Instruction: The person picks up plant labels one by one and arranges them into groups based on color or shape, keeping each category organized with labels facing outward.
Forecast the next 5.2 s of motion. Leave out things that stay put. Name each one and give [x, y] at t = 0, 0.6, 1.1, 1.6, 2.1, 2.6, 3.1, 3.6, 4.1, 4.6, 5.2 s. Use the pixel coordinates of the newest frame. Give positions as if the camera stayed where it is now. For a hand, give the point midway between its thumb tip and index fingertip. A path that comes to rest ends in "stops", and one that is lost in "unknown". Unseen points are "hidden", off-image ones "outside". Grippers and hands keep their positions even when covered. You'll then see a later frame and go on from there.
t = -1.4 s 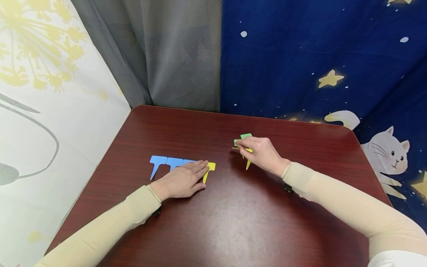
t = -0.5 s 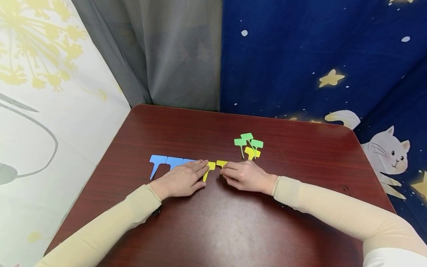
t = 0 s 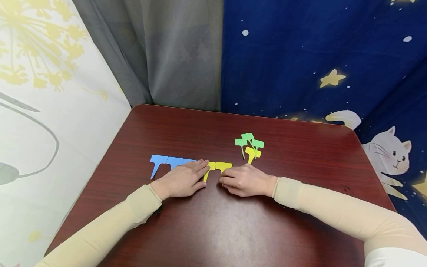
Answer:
right hand: [219, 184] [219, 176] [219, 176] [219, 177] [221, 174] [235, 168] [244, 167] [247, 162] [246, 165] [247, 160] [251, 148]

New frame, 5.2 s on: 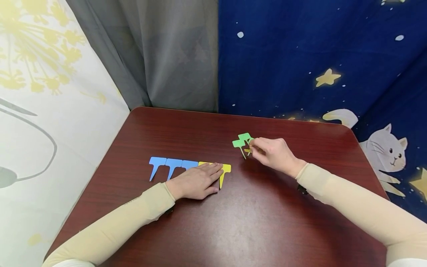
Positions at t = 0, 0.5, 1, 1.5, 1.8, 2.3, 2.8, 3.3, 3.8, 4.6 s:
yellow T-shaped plant label: [248, 151] [242, 162] [236, 168] [237, 170] stops
right hand: [248, 148] [243, 158] [238, 171] [237, 181] [237, 183] [237, 181] [238, 174] [237, 173] [237, 174] [244, 159]

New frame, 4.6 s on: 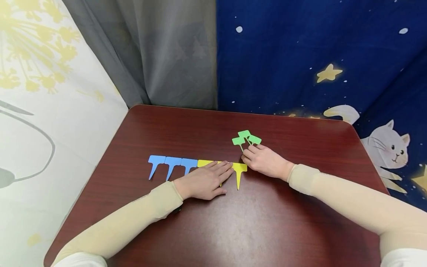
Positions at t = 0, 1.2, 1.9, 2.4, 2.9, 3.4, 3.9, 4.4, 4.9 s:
green plant label: [239, 142] [240, 142] [245, 145] [250, 150] [254, 160] [255, 167] stops
right hand: [243, 157] [240, 148] [248, 149] [252, 157] [256, 168] [256, 180] [254, 182] [254, 177] [253, 177]

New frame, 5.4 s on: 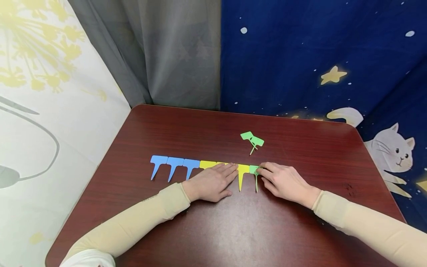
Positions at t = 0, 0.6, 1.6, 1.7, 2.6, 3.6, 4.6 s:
green plant label: [247, 136] [247, 136] [248, 136] [248, 136] [247, 133] [267, 138] [276, 161]
left hand: [232, 183] [239, 184] [247, 187] [247, 187] unknown
right hand: [257, 175] [261, 154] [254, 149] [254, 149] [253, 135] [274, 142] [284, 166]

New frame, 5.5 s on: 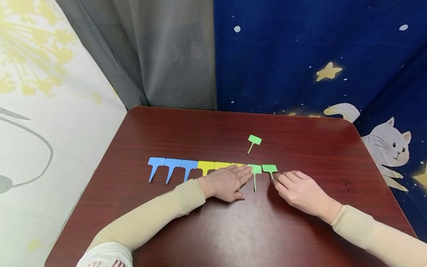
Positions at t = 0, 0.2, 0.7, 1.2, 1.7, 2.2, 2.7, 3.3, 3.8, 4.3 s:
green plant label: [254, 141] [254, 141] [254, 141] [254, 141] [254, 141] [254, 141] [253, 143] hidden hidden [270, 142]
right hand: [273, 181] [272, 184] [267, 177] [266, 180] [267, 170] [256, 152] [245, 153] [249, 148] [260, 145] [273, 146]

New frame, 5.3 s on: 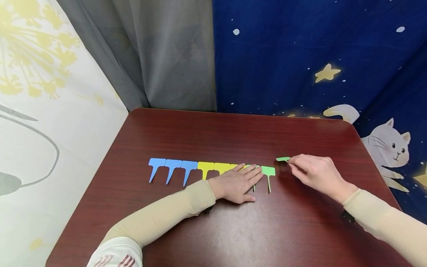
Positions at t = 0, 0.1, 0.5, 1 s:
green plant label: [284, 159] [284, 162] [283, 169] [282, 172]
right hand: [287, 165] [287, 168] [286, 177] [283, 188]

